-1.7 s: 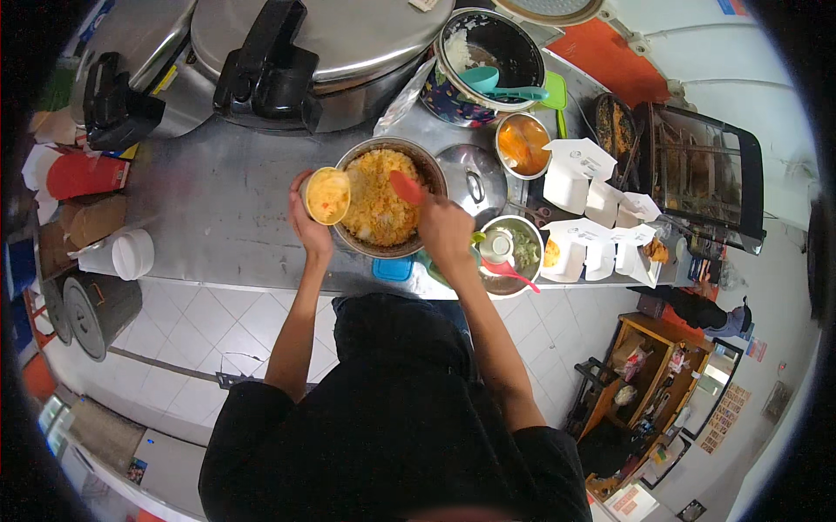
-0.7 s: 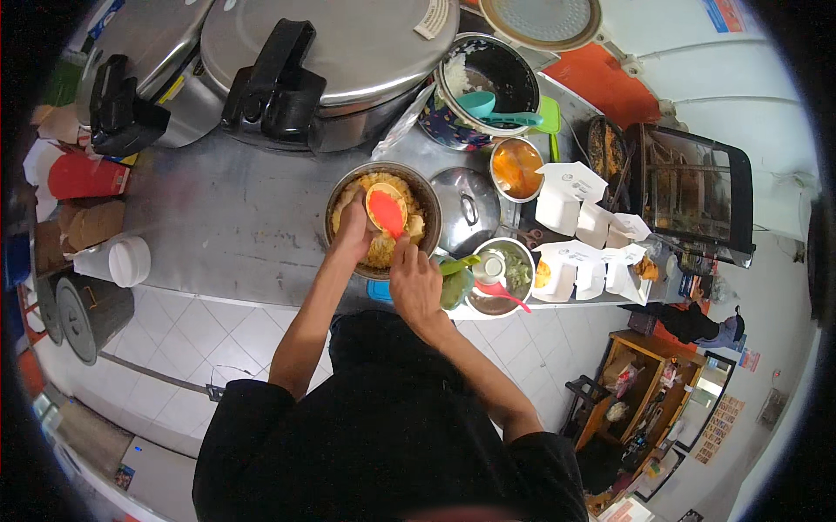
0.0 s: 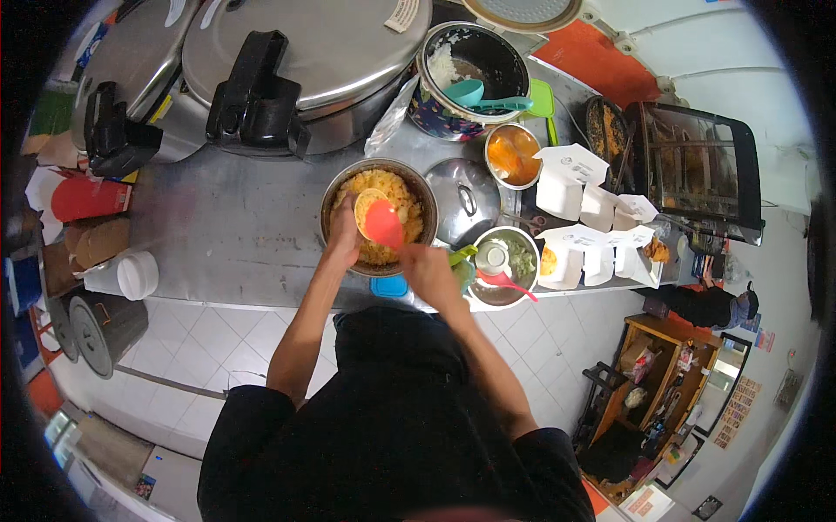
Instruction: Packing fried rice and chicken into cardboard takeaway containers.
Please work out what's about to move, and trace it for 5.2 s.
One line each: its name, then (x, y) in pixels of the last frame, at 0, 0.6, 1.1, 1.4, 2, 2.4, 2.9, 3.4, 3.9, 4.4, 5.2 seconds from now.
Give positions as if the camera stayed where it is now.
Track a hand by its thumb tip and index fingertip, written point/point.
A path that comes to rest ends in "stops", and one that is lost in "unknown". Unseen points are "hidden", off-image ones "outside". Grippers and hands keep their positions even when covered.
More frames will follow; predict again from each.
small yellow cup (rice mould): (374, 213) (352, 216) (320, 226) (508, 251) (567, 245) (590, 242) (364, 220) (304, 213) (319, 219) (332, 217) (374, 213)
red plastic rice paddle: (388, 228) (382, 210) (484, 241) (571, 299) (576, 349) (593, 326) (450, 257) (406, 213) (370, 228) (408, 224) (399, 226)
left hand: (349, 193)/(369, 192) (335, 198)/(353, 191) (309, 221)/(331, 204) (502, 236)/(525, 231) (592, 269)/(591, 256) (594, 231)/(594, 224) (348, 224)/(367, 190) (269, 224)/(286, 198) (286, 228)/(300, 204) (302, 202)/(317, 193) (351, 192)/(375, 191)
right hand: (407, 244)/(405, 250) (403, 232)/(403, 240) (504, 263)/(485, 276) (570, 318)/(556, 318) (575, 361)/(567, 358) (592, 340)/(581, 338) (477, 279)/(476, 275) (420, 226)/(425, 229) (386, 239)/(394, 245) (420, 227)/(423, 227) (423, 251)/(425, 235)

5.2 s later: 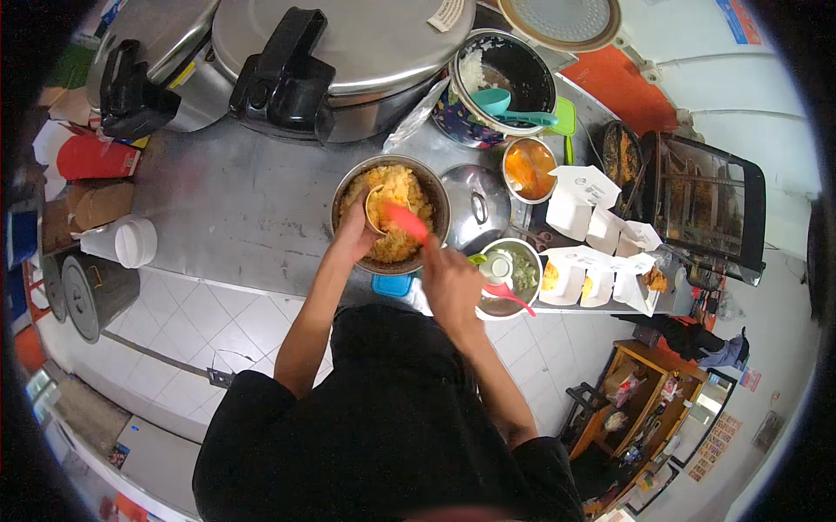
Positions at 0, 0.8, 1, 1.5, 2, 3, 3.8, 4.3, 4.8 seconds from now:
small yellow cup (rice mould): (385, 209) (324, 206) (323, 207) (363, 208) (381, 200) (374, 205) (365, 201) (367, 190) (351, 200)
red plastic rice paddle: (411, 226) (387, 215) (372, 236) (430, 219) (423, 224) (390, 214) (415, 214) (407, 218) (427, 226)
left hand: (365, 185)/(389, 187) (288, 213)/(305, 189) (286, 215)/(301, 190) (339, 177)/(362, 179) (366, 179)/(387, 180) (352, 184)/(373, 180) (348, 180)/(372, 176) (344, 169)/(370, 168) (325, 182)/(351, 176)
right hand: (433, 254)/(437, 238) (398, 222)/(405, 232) (381, 238)/(391, 246) (441, 244)/(444, 238) (449, 261)/(450, 235) (411, 233)/(412, 244) (441, 238)/(444, 233) (425, 242)/(422, 247) (439, 247)/(441, 249)

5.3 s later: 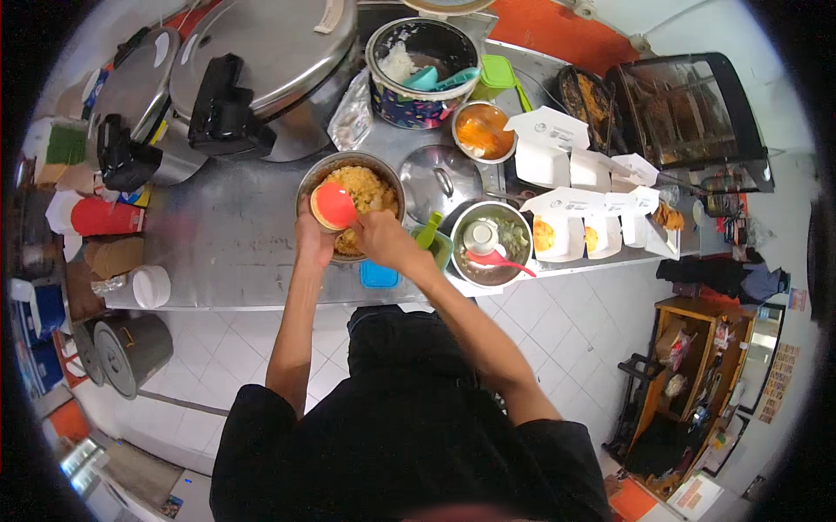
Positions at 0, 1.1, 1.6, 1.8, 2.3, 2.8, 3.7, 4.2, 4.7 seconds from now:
small yellow cup (rice mould): (332, 206) (509, 142) (457, 163) (297, 206) (286, 205) (285, 213) (307, 202) (289, 210) (289, 209)
red plastic rice paddle: (340, 209) (581, 186) (606, 194) (559, 176) (344, 183) (373, 213) (372, 198) (374, 183) (358, 235)
left hand: (304, 198)/(328, 187) (519, 142)/(513, 133) (464, 156)/(441, 143) (280, 209)/(277, 194) (257, 213)/(270, 195) (254, 223)/(265, 207) (282, 189)/(299, 182) (262, 211)/(278, 193) (259, 216)/(269, 194)
right hand: (357, 221)/(364, 230) (593, 209)/(583, 210) (606, 218)/(593, 217) (568, 206)/(561, 203) (360, 197)/(364, 195) (379, 217)/(385, 219) (387, 209)/(392, 205) (389, 193)/(393, 191) (366, 233)/(371, 232)

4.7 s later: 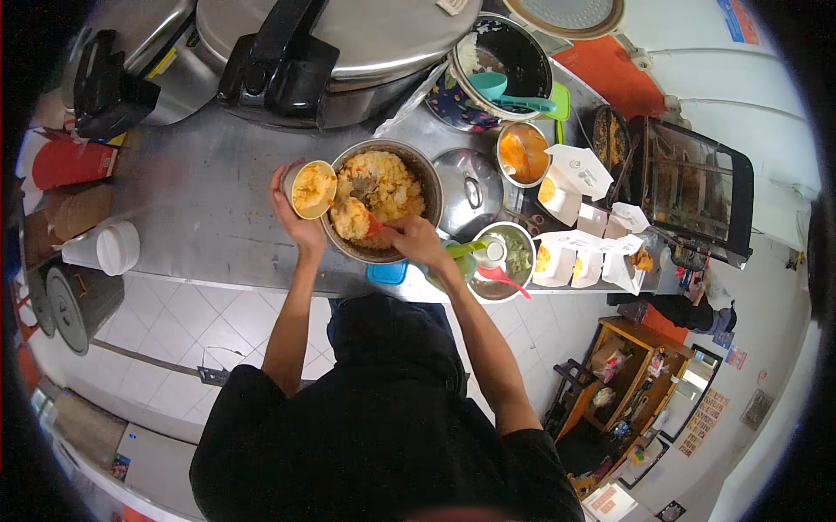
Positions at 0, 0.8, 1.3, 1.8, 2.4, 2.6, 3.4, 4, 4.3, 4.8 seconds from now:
small yellow cup (rice mould): (310, 189) (379, 188) (364, 183) (300, 197) (294, 199) (316, 194) (378, 192) (369, 193) (350, 184) (331, 182)
red plastic rice paddle: (374, 227) (440, 188) (407, 197) (385, 176) (354, 203) (386, 197) (403, 215) (386, 202) (395, 196) (419, 195)
left hand: (273, 193)/(286, 165) (358, 168)/(385, 166) (345, 167)/(366, 161) (266, 195)/(282, 174) (257, 198)/(276, 176) (280, 183)/(299, 167) (357, 166)/(383, 167) (343, 168)/(368, 167) (328, 167)/(353, 161) (303, 173)/(329, 164)
right hand: (385, 229)/(387, 225) (457, 219)/(454, 226) (420, 224)/(420, 235) (397, 205)/(400, 203) (377, 212)/(374, 211) (404, 223)/(403, 218) (427, 235)/(426, 242) (408, 228)/(409, 236) (422, 226)/(425, 233) (438, 217)/(441, 225)

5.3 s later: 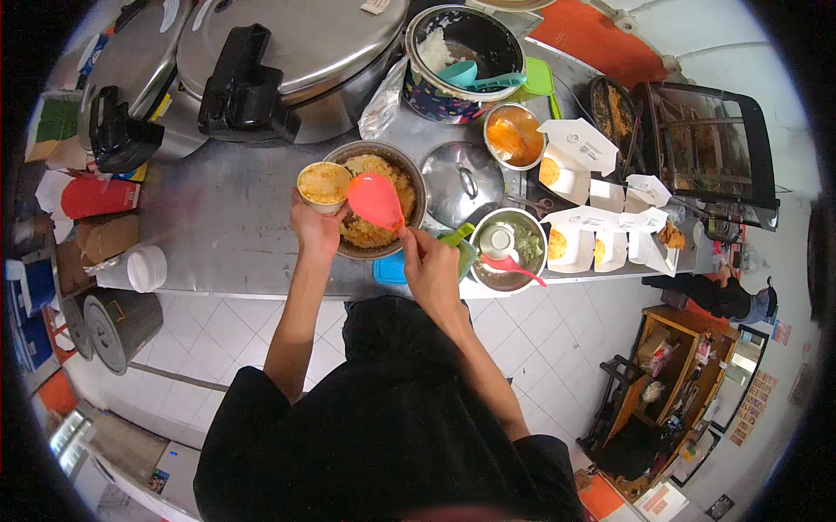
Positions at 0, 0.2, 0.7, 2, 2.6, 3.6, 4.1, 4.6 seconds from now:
small yellow cup (rice mould): (324, 187) (330, 191) (349, 201) (611, 188) (610, 181) (280, 224) (314, 212) (288, 204)
red plastic rice paddle: (380, 206) (378, 197) (411, 209) (620, 260) (622, 266) (432, 199) (386, 224) (387, 186)
left hand: (296, 187)/(317, 169) (310, 186)/(331, 170) (328, 192)/(351, 181) (624, 172)/(614, 174) (612, 190)/(616, 161) (267, 229)/(260, 220) (316, 222)/(296, 206) (267, 217)/(265, 204)
right hand: (406, 232)/(408, 234) (407, 225)/(411, 230) (445, 236)/(449, 222) (622, 280)/(616, 276) (623, 286)/(618, 281) (459, 213)/(460, 208) (381, 218)/(399, 218) (399, 203)/(404, 203)

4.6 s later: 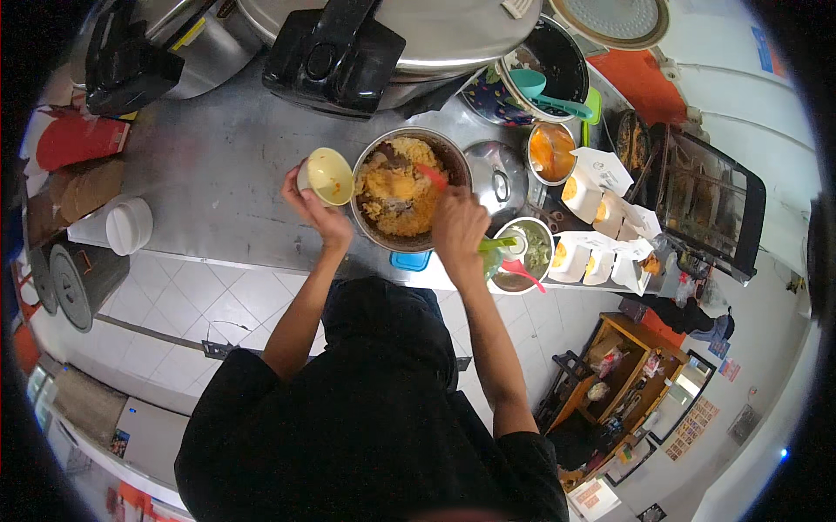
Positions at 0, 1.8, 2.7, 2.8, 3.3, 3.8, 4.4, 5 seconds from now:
small yellow cup (rice mould): (325, 177) (345, 158) (405, 175) (402, 175) (346, 176) (340, 166) (410, 173) (329, 176)
red plastic rice paddle: (434, 177) (420, 204) (439, 196) (439, 198) (404, 183) (414, 207) (437, 197) (383, 180)
left hand: (301, 191)/(294, 171) (317, 152)/(324, 134) (407, 165)/(403, 150) (407, 172)/(400, 147) (323, 182)/(318, 160) (316, 163)/(318, 142) (393, 149)/(417, 153) (291, 179)/(304, 160)
right hand: (444, 198)/(447, 198) (434, 214)/(432, 213) (448, 222)/(453, 221) (452, 223)/(454, 224) (412, 206)/(414, 210) (432, 217)/(431, 214) (457, 227)/(452, 228) (394, 189)/(398, 197)

